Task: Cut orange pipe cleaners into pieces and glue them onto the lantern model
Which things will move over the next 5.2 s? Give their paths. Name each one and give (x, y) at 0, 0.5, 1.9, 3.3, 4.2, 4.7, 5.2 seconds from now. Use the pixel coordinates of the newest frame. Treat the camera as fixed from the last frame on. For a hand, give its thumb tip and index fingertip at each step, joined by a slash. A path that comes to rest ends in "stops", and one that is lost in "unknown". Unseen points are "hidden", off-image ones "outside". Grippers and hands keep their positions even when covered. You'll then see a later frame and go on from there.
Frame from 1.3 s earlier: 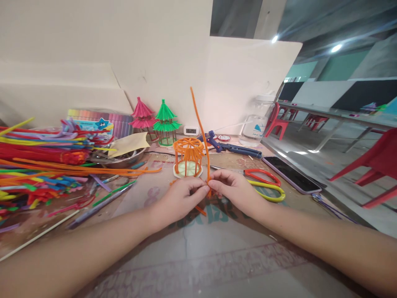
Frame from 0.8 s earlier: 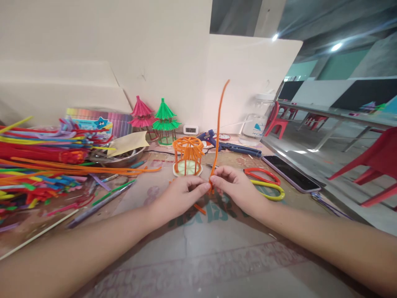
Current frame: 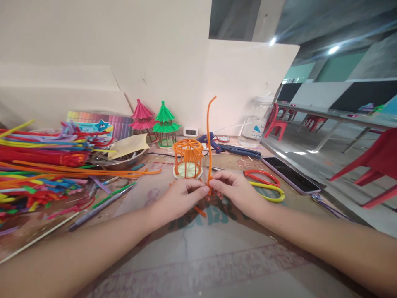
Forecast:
long orange pipe cleaner: (209, 142) (212, 145) (202, 136) (220, 144) (217, 138) (204, 145) (206, 143)
left hand: (210, 189)/(207, 202) (211, 191)/(209, 203) (209, 187)/(208, 199) (215, 201)/(210, 204) (210, 187)/(206, 201) stops
right hand: (208, 182)/(210, 187) (212, 176)/(214, 181) (208, 183)/(210, 186) (212, 176)/(217, 183) (208, 181)/(215, 184) (207, 183)/(214, 186) (206, 185)/(211, 186)

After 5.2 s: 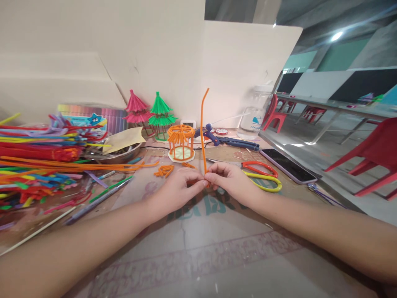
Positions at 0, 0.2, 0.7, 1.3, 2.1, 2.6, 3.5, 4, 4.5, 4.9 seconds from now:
long orange pipe cleaner: (202, 134) (200, 134) (202, 132) (202, 127) (205, 141) (204, 143) (211, 121) (208, 128) (206, 141) (210, 142)
left hand: (208, 182)/(208, 191) (208, 180)/(201, 194) (209, 180)/(198, 193) (209, 183)/(208, 193) (208, 188)/(209, 194) (209, 183)/(206, 195) (206, 181)/(196, 194) (210, 188)/(211, 193) (214, 193)/(206, 191) (214, 190)/(209, 189)

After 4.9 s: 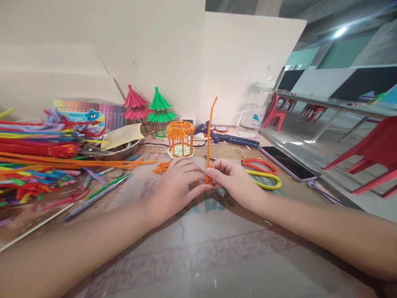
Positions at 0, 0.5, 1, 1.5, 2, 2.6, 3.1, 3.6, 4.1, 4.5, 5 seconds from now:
long orange pipe cleaner: (209, 139) (220, 126) (217, 123) (216, 120) (240, 130) (229, 120) (222, 119) (238, 88) (221, 104) (237, 115) (238, 114)
red and yellow scissors: (251, 172) (251, 172) (251, 172) (251, 172) (251, 172) (251, 172) (248, 164) (245, 158) (237, 173) (236, 178) (237, 178)
short orange pipe cleaner piece: hidden hidden hidden hidden hidden hidden (203, 170) (196, 154) (188, 152) (195, 160) (194, 160)
left hand: (213, 188)/(208, 186) (208, 179)/(205, 190) (207, 177)/(201, 191) (210, 182)/(206, 191) (210, 181)/(210, 191) (208, 178)/(206, 188) (205, 174)/(202, 186) (198, 162)/(198, 172) (188, 158)/(185, 169) (193, 170)/(191, 179) (193, 170)/(190, 179)

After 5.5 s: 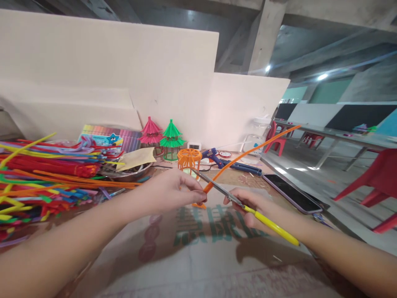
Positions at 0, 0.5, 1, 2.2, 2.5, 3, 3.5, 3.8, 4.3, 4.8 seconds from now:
long orange pipe cleaner: (248, 152) (250, 157) (217, 188) (217, 188) (233, 191) (242, 169) (244, 164) (235, 142) (225, 158) (220, 161)
red and yellow scissors: (245, 207) (245, 208) (240, 199) (229, 218) stops
short orange pipe cleaner piece: (207, 188) (207, 188) (201, 181) (203, 185) (200, 183) (202, 185) (208, 188) (210, 193) (211, 197) hidden
short orange pipe cleaner piece: hidden hidden (203, 182) (243, 180) stops
left hand: (206, 197)/(201, 206) (207, 196)/(203, 205) (201, 191)/(196, 200) (207, 190)/(204, 188) (205, 189)/(201, 188) (205, 187)/(204, 191) (208, 191)/(208, 195) (211, 198)/(210, 202) (213, 199)/(214, 208) (213, 201)/(213, 209)
right hand: (242, 222)/(229, 210) (236, 221)/(231, 213) (228, 211)/(230, 204) (243, 172)/(238, 167) (226, 188)/(224, 184) (229, 178)/(225, 177) (231, 177)/(228, 177) (225, 183)/(223, 173) (210, 194)/(213, 198) (210, 195)/(214, 197)

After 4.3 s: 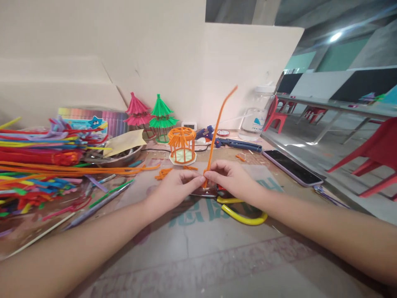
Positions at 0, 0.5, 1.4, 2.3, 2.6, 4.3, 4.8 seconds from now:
long orange pipe cleaner: (216, 127) (210, 131) (209, 132) (211, 127) (212, 119) (213, 88) (218, 92)
short orange pipe cleaner piece: (205, 177) hidden hidden hidden hidden (186, 155) (187, 158)
left hand: (208, 179)/(209, 188) (208, 181)/(208, 190) (207, 184)/(207, 192) (208, 184)/(212, 187) (209, 184)/(209, 189) (184, 162)/(185, 172) (183, 168)/(186, 175)

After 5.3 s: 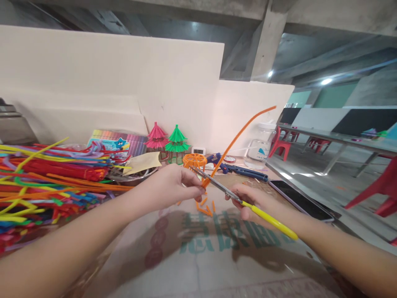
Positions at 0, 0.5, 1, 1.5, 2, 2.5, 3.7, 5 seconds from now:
long orange pipe cleaner: (234, 140) (228, 161) (222, 181) (222, 181) (222, 181) (215, 182) (226, 158) (227, 170)
red and yellow scissors: (243, 204) (243, 199) (221, 222) (226, 222) stops
short orange pipe cleaner piece: (204, 184) (203, 181) (208, 180) (215, 201) (212, 195) (210, 197) (211, 195) (214, 203)
short orange pipe cleaner piece: hidden (205, 181) (211, 180) (218, 199) (242, 186) stops
left hand: (200, 193)/(202, 200) (201, 189)/(197, 197) (210, 190)/(209, 195) (218, 209)/(218, 215) (216, 203)/(213, 202) (216, 203)/(213, 208) (214, 198)/(211, 206) (217, 203)/(215, 210)
right hand: (236, 217)/(230, 205) (230, 206)/(235, 204) (227, 229)/(213, 215) (216, 204)/(216, 206) (244, 178)/(244, 181) (214, 182)/(211, 182) (214, 193)/(213, 190) (213, 196)/(218, 198)

